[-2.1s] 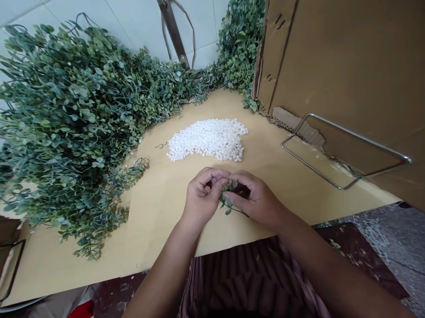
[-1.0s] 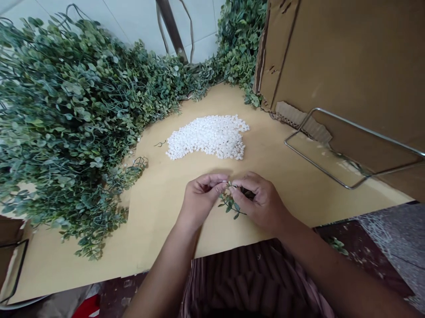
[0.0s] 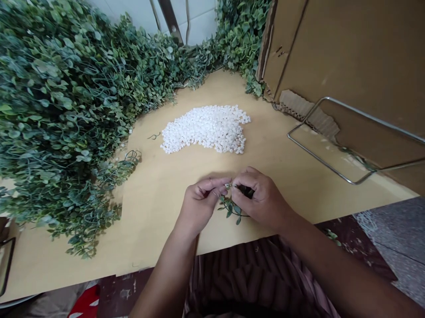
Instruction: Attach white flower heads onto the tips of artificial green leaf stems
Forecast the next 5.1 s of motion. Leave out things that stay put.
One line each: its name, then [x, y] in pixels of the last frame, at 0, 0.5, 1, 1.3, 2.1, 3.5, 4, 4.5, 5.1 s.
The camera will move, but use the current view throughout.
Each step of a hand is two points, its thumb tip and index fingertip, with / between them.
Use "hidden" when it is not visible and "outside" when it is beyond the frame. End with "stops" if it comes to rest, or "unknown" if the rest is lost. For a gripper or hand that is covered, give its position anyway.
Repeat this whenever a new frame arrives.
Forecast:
green artificial leaf sprig: [232, 201] [233, 203] [232, 201] [233, 201] [234, 198] [235, 193] [236, 203] [243, 193] [241, 192]
small white flower head: [227, 185] [228, 185] [227, 185] [228, 184] [230, 183] [232, 176] [245, 186] [245, 173] [238, 169]
left hand: [230, 188]/[232, 182] [232, 185]/[228, 183] [233, 186]/[229, 181] [233, 185]/[229, 181] [234, 184]/[230, 180] [226, 183]/[223, 173] [228, 182]/[230, 182] [227, 181]/[226, 177] [231, 189]/[229, 183]
right hand: [234, 188]/[239, 199] [234, 188]/[239, 199] [234, 189]/[241, 200] [236, 188]/[241, 199] [237, 186]/[242, 197] [237, 181]/[240, 189] [261, 173]/[258, 162] [273, 227]/[267, 217] [237, 198]/[234, 186]

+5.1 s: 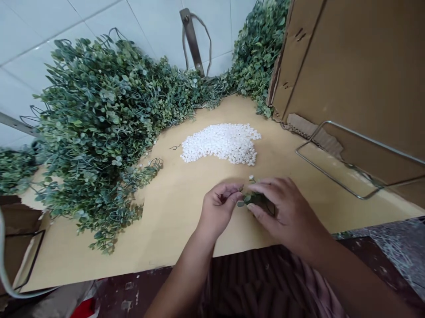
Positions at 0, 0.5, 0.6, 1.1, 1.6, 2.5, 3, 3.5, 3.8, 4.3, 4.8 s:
green artificial leaf sprig: [253, 198] [249, 202] [249, 202] [245, 208] [239, 204] [238, 204] [238, 204] [239, 205] [239, 206] [240, 207] [281, 185]
small white flower head: hidden hidden hidden hidden [222, 194] [222, 197] [223, 198] [225, 198] [226, 200] [228, 201] [266, 169]
left hand: [244, 195]/[243, 190] [221, 183]/[226, 178] [208, 171]/[212, 166] [204, 159]/[209, 159] [228, 197]/[226, 190] [227, 200]/[225, 194] [229, 201]/[227, 195] [228, 200]/[229, 196] [230, 201]/[230, 198] [232, 202]/[231, 199] [228, 194]/[227, 187]
right hand: [250, 203]/[247, 193] [244, 198]/[241, 202] [244, 198]/[242, 204] [233, 207]/[238, 208] [232, 199]/[234, 205] [231, 201]/[234, 206] [232, 200]/[237, 207] [233, 201]/[237, 207] [234, 201]/[238, 209] [236, 201]/[239, 209] [278, 164]/[278, 167]

